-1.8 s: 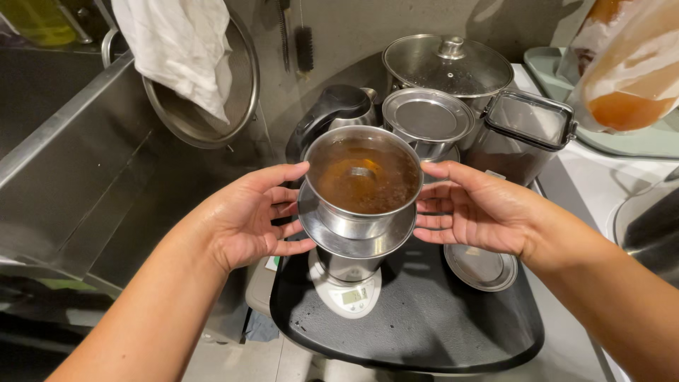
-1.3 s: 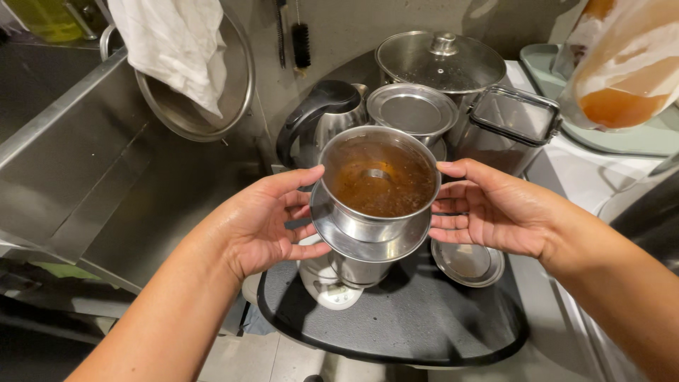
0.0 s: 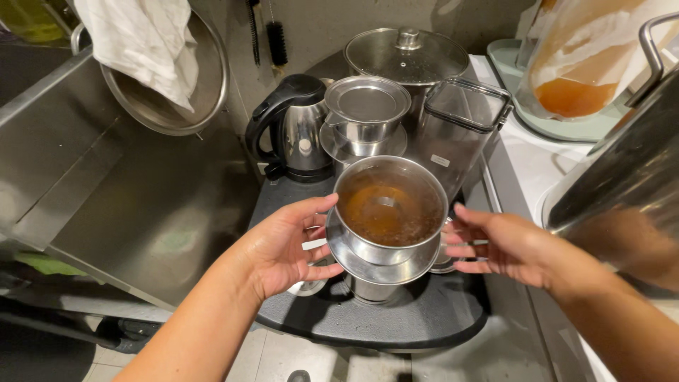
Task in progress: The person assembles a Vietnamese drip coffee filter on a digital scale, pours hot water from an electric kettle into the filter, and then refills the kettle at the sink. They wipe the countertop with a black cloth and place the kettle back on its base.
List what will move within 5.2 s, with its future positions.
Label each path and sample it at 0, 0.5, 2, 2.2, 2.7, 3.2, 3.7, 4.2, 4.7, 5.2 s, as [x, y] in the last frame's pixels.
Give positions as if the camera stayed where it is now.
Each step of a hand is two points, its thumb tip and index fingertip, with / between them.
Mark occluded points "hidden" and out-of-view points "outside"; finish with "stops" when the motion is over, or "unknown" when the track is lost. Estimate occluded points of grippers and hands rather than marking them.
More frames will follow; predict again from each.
steel drip coffee filter with cup: [385, 236] [382, 241] [382, 241] [382, 241] [390, 243] [410, 233] [452, 215] [460, 209] stops
round steel filter lid: [442, 258] [445, 243] [405, 202] [398, 197] [401, 200] [420, 188] [470, 168] [479, 166] stops
steel drip coffee filter with cup: [364, 134] [364, 134] [364, 134] [364, 134] [364, 134] [364, 134] [364, 134] [370, 139] [358, 152] [343, 154]
round steel filter lid: [367, 100] [367, 100] [367, 100] [367, 100] [367, 100] [367, 100] [367, 100] [374, 99] [360, 110] [351, 112]
left hand: [332, 197]/[338, 218] [326, 206]/[332, 224] [340, 175]/[336, 188] [348, 189]/[340, 177] [336, 195]/[330, 210] [358, 195]/[359, 208] [400, 177]/[404, 195] [346, 147]/[351, 153] [320, 158]/[322, 156] [318, 165]/[320, 148]
right hand: [463, 212]/[454, 231] [452, 251]/[453, 261] [372, 259]/[371, 245] [437, 196]/[448, 186] [442, 235]/[442, 257] [462, 220]/[452, 224] [505, 216]/[499, 214] [496, 249]/[480, 263] [387, 237]/[379, 258] [378, 171]/[373, 180]

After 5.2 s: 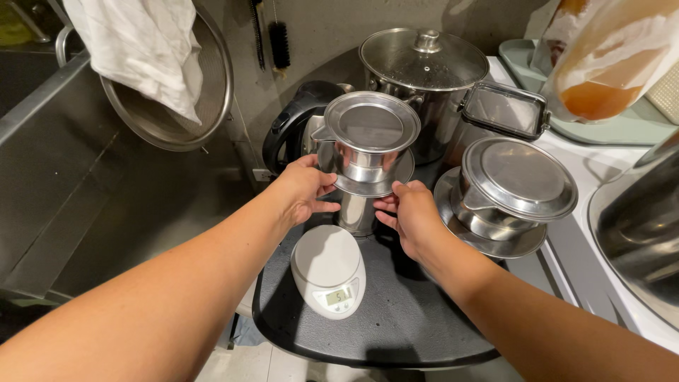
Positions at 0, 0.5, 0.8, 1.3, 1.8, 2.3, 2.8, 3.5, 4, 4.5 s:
steel drip coffee filter with cup: [365, 167] [365, 159] [336, 202] [328, 216] stops
round steel filter lid: [371, 121] [373, 102] [336, 146] [322, 168] [322, 177] [339, 154] [453, 243] [410, 315] [422, 316] [422, 316]
left hand: [334, 176]/[333, 158] [324, 167]/[327, 150] [294, 207]/[299, 187] [282, 221]/[285, 198] [254, 169]/[252, 179] [289, 98]/[285, 112] [384, 174]/[378, 196] [260, 146]/[265, 156] [274, 202]/[275, 190] [278, 201]/[281, 193]
right hand: [397, 182]/[392, 191] [401, 179]/[397, 189] [374, 214]/[370, 226] [366, 233]/[365, 252] [400, 176]/[405, 164] [399, 140]/[405, 130] [473, 212]/[459, 228] [430, 292]/[435, 275] [411, 295]/[396, 261] [388, 335]/[366, 308]

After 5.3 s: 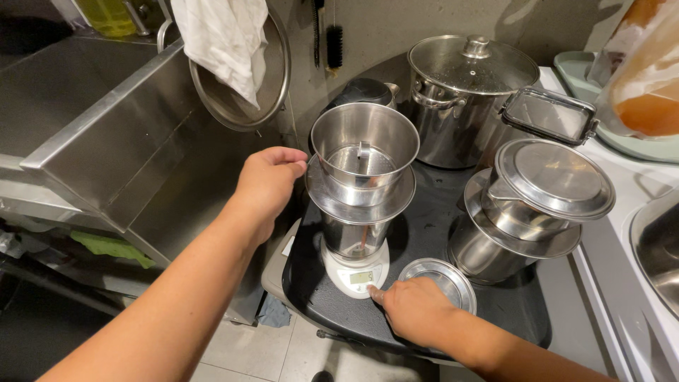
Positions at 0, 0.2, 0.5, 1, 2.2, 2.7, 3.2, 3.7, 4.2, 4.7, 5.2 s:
steel electric kettle with black handle: [364, 92] [364, 92] [364, 92] [364, 92] [364, 92] [363, 88] [350, 72] [255, 56] [146, 90] [146, 114] [158, 111]
left hand: [304, 164]/[308, 159] [298, 167]/[302, 162] [301, 167]/[304, 162] [300, 171]/[304, 168] [325, 123]/[299, 115] [342, 134]/[337, 127] [326, 110]/[323, 96] [223, 74]/[216, 56] [64, 47]/[55, 30] [71, 58]/[68, 33] [84, 36]/[78, 6]
right hand: [395, 310]/[370, 287] [399, 314]/[374, 284] [396, 312]/[371, 289] [388, 309]/[365, 288] [417, 254]/[411, 241] [419, 232]/[411, 228] [417, 227]/[412, 222] [423, 210]/[414, 201] [418, 204]/[414, 198] [436, 189]/[429, 213] [417, 186]/[414, 211]

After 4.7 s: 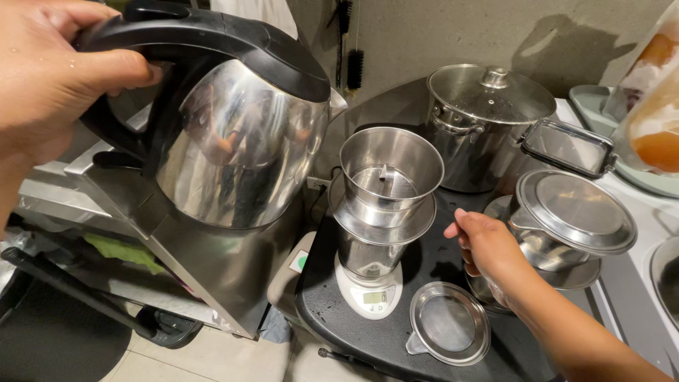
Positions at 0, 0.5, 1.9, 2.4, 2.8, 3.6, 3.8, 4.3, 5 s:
steel electric kettle with black handle: [242, 133] [256, 130] [259, 148] [254, 149] [252, 151] [250, 151] [249, 150] stops
left hand: [154, 75]/[155, 53] [173, 58]/[172, 32] [196, 71]/[191, 54] [192, 71]/[188, 50] [194, 74]/[187, 50] [198, 69]/[184, 51] [197, 64]/[186, 47] [195, 55]/[192, 51] [202, 51]/[201, 54]
right hand: [460, 213]/[452, 236] [443, 209]/[439, 233] [462, 214]/[458, 243] stops

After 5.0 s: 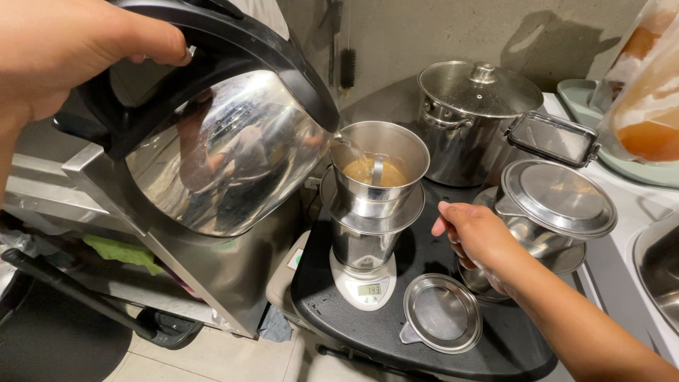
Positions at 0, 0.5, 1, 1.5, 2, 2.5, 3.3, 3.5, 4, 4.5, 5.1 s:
steel electric kettle with black handle: [227, 141] [227, 138] [224, 139] [225, 140] [226, 139] [226, 137] [229, 135] [229, 133] [229, 132] [228, 133] [225, 125]
left hand: [184, 52]/[184, 55] [184, 47]/[184, 51] [191, 48]/[198, 52] [195, 46]/[198, 50] [200, 44]/[201, 47] [201, 43]/[199, 53] [203, 39]/[202, 43] [202, 36]/[199, 42] [204, 35]/[197, 41] [204, 35]/[197, 41] [189, 28]/[184, 32]

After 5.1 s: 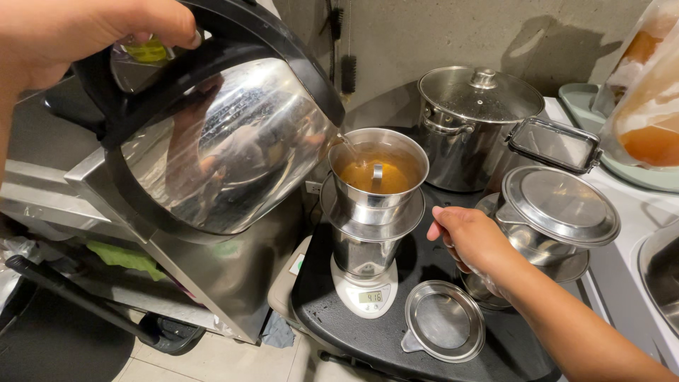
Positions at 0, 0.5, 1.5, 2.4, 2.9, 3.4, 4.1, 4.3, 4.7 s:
steel electric kettle with black handle: [225, 134] [229, 143] [233, 120] [227, 133] [230, 130] [229, 138] [234, 127] [234, 130] [237, 135]
left hand: [189, 40]/[185, 44] [205, 52]/[197, 59] [189, 36]/[183, 42] [194, 37]/[181, 38] [192, 37]/[176, 39] [216, 39]/[210, 38] [192, 36]/[177, 41] [193, 24]/[193, 33] [216, 47]/[206, 50]

